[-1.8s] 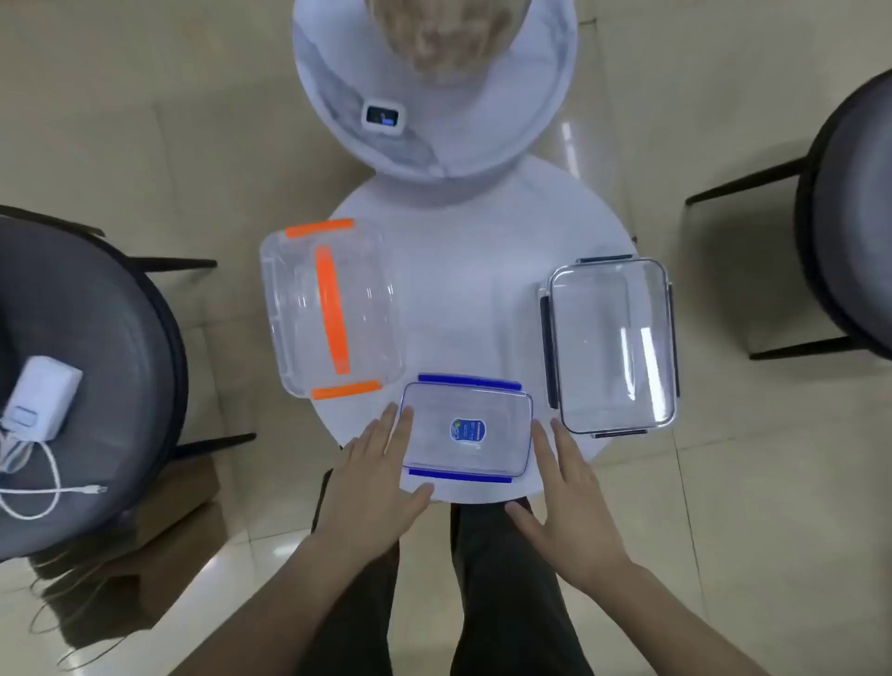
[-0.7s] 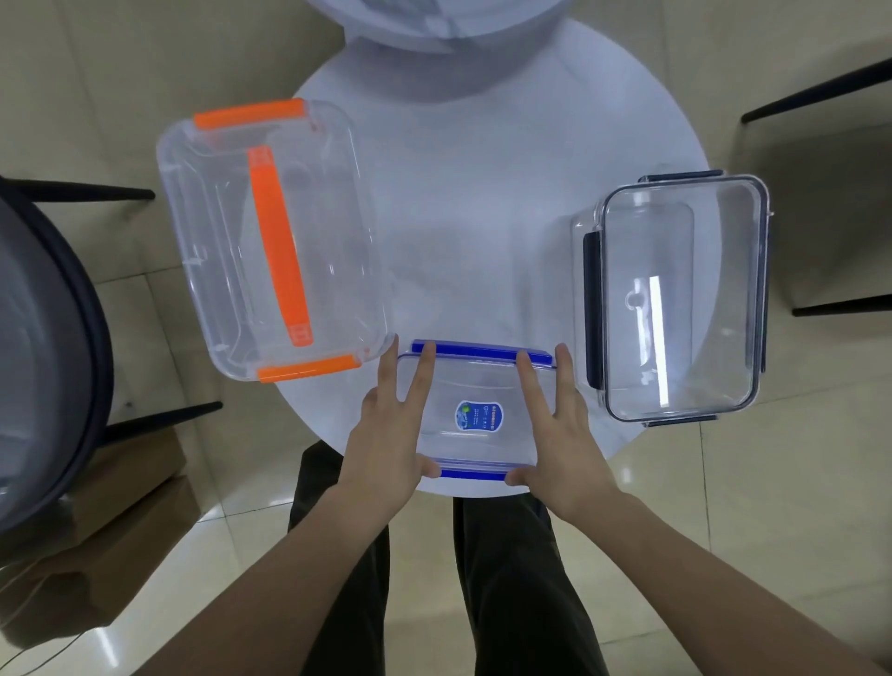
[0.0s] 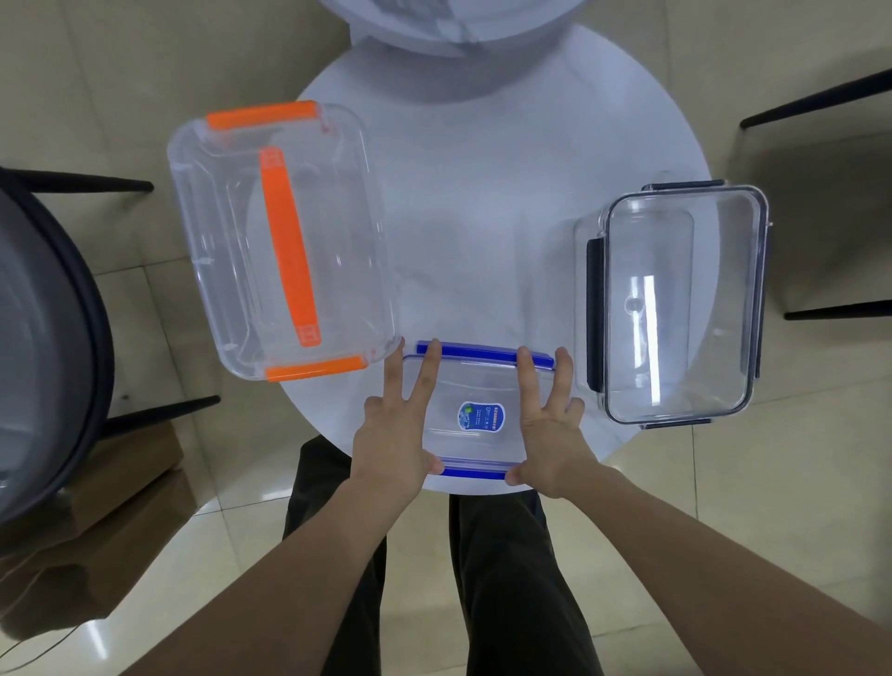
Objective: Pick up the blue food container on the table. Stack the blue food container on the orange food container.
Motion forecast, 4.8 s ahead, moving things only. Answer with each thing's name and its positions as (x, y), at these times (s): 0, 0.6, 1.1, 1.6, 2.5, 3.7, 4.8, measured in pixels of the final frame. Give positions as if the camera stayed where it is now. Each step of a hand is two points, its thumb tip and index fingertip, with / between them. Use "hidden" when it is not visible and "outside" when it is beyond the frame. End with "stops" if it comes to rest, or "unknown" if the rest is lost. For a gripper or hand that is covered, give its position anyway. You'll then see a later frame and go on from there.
clear food container with blue clips: (479, 413) (478, 411) (475, 427) (468, 461) (422, 463) (391, 482) (304, 400)
left hand: (444, 450)/(428, 336) (442, 449)/(425, 334) (446, 473)/(412, 357) (413, 468)/(367, 412) (333, 487)/(308, 386) (328, 520)/(319, 398) (255, 445)/(256, 373)
right hand: (494, 464)/(520, 346) (495, 466)/(519, 343) (497, 475)/(514, 357) (518, 503)/(502, 379) (522, 487)/(562, 347) (468, 473)/(472, 397) (365, 395)/(386, 355)

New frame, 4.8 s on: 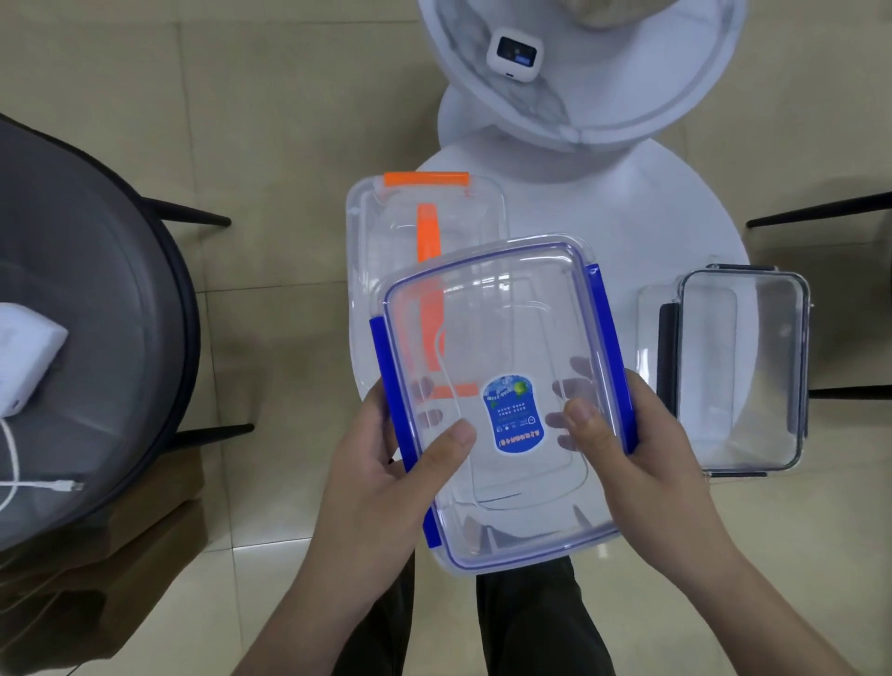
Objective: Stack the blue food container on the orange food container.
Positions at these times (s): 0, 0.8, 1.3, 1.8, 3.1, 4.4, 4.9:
clear food container with blue clips: (505, 404) (435, 258) (437, 274) (439, 275) (438, 277) (438, 274) (440, 283)
left hand: (468, 438)/(449, 381) (382, 242)/(381, 256) (388, 250)/(380, 252) (376, 215)/(365, 253) (380, 216)/(366, 252) (392, 222)/(360, 253) (398, 239)/(381, 268)
right hand: (576, 400)/(576, 372) (505, 255)/(499, 270) (494, 262)/(494, 280) (497, 226)/(496, 247) (494, 227)/(501, 245) (478, 221)/(500, 245) (479, 243)/(475, 270)

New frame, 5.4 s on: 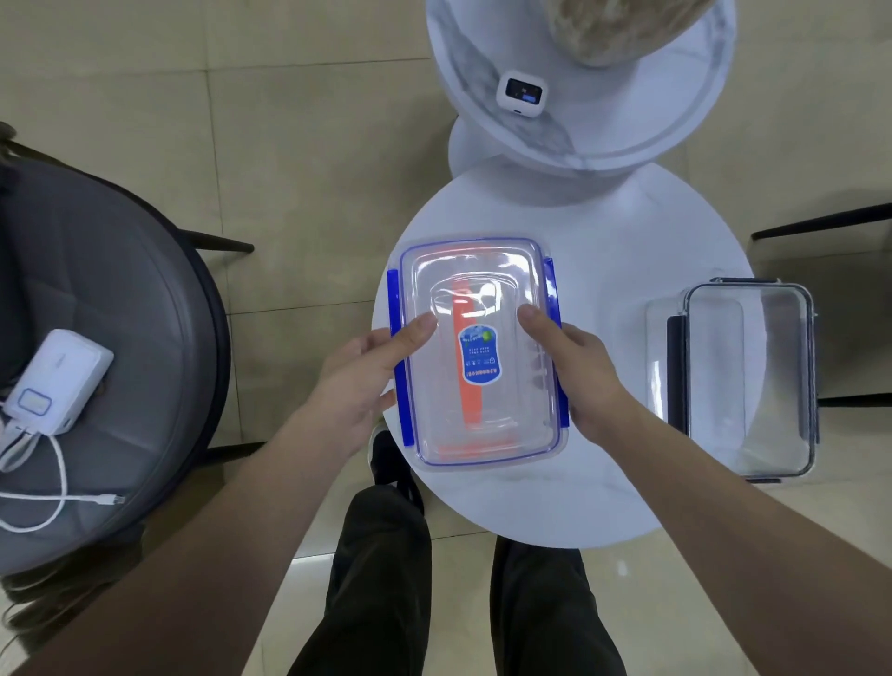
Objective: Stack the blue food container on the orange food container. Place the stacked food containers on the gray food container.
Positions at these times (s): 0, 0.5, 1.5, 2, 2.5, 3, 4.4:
clear food container with blue clips: (478, 351) (550, 360) outside outside outside stops
clear food container with orange handle and clips: (471, 348) (535, 355) outside outside outside stops
left hand: (437, 321)/(419, 332) (494, 328)/(466, 336) outside/(777, 343) outside/(827, 334) outside/(798, 329) outside/(800, 336) outside/(789, 330)
right hand: (517, 314)/(510, 330) (602, 318)/(573, 329) outside outside outside outside outside

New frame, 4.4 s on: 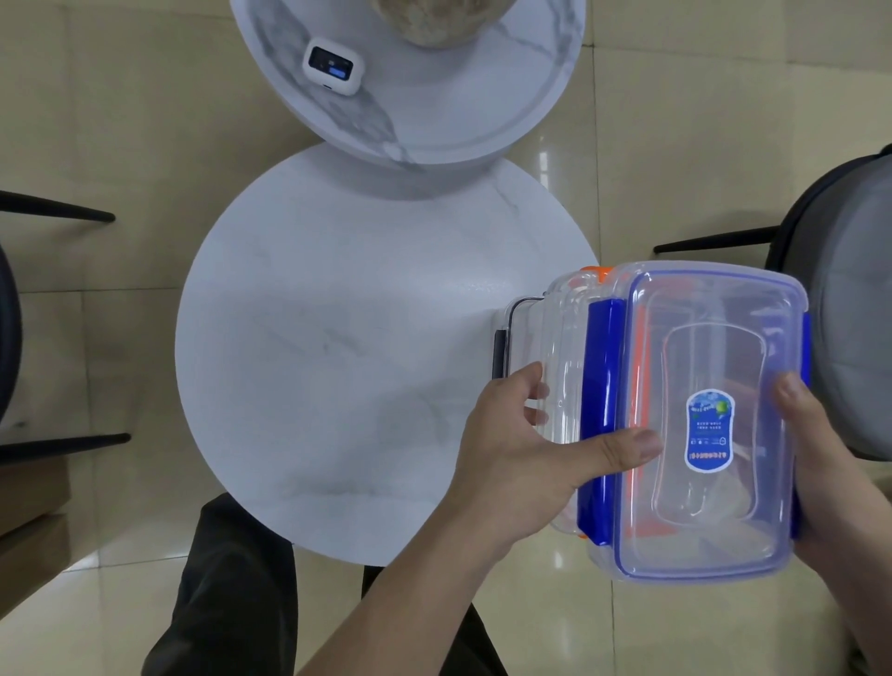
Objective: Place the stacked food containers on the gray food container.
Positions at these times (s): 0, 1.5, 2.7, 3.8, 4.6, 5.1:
clear food container with blue clips: (700, 422) (708, 417) (708, 417) (651, 399) (632, 396) (618, 391)
clear food container with orange handle and clips: (643, 404) (644, 399) (644, 399) (589, 384) (571, 380) (560, 378)
clear food container with dark gray clips: (581, 393) (581, 393) (581, 393) (543, 386) (533, 381) (526, 381)
left hand: (650, 433)/(558, 356) (485, 367)/(471, 364) (533, 347)/(504, 323) (477, 363)/(444, 344) (463, 372)/(431, 366) (455, 370)/(420, 361)
right hand: (797, 382)/(698, 365) (574, 562)/(562, 564) (506, 429)/(483, 458) (491, 443)/(481, 451) (489, 448)/(490, 449) (492, 449)/(502, 463)

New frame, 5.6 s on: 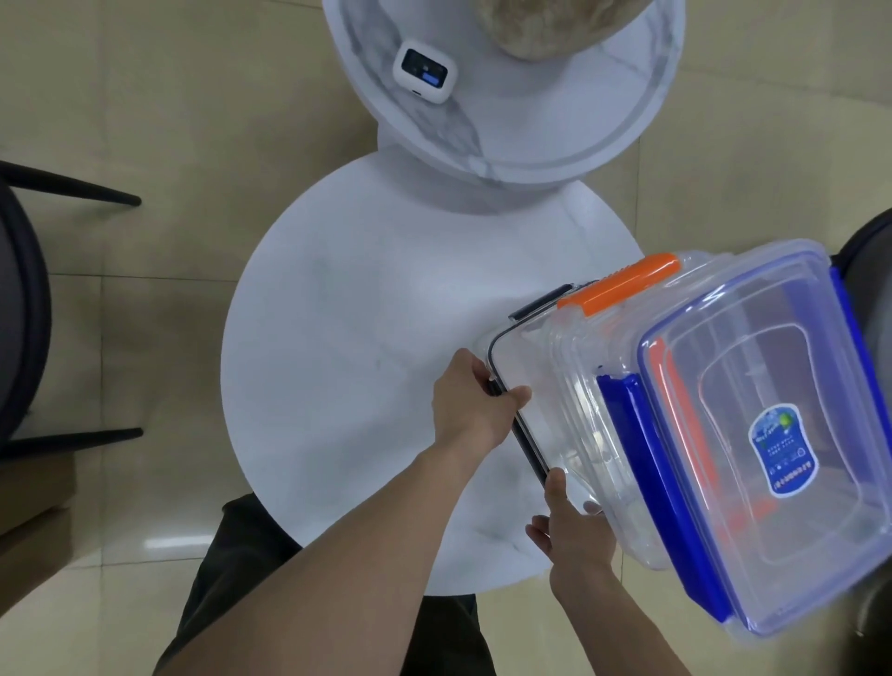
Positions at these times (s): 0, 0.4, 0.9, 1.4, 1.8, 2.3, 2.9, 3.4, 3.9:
clear food container with blue clips: (764, 439) (778, 350) (805, 284) (814, 255) (826, 250) (828, 248) (827, 245) (829, 242) (825, 215)
clear food container with orange handle and clips: (677, 414) (684, 339) (707, 288) (715, 266) (725, 262) (725, 260) (724, 257) (725, 256) (723, 239)
clear food container with dark gray clips: (588, 400) (600, 346) (622, 297) (634, 280) (641, 273) stops
left hand: (525, 386)/(488, 379) (537, 330)/(498, 325) (558, 280)/(518, 277) (575, 260)/(533, 257) (581, 253)/(545, 244) (583, 251)/(543, 247) (581, 252)/(546, 242) (583, 253)/(548, 241) (592, 254)/(527, 231)
right hand: (555, 466)/(574, 489) (562, 411)/(588, 442) (577, 363)/(596, 399) (590, 342)/(615, 382) (592, 337)/(615, 378) (593, 336)/(618, 377) (588, 337)/(597, 376) (589, 339)/(599, 378) (597, 335)/(596, 371)

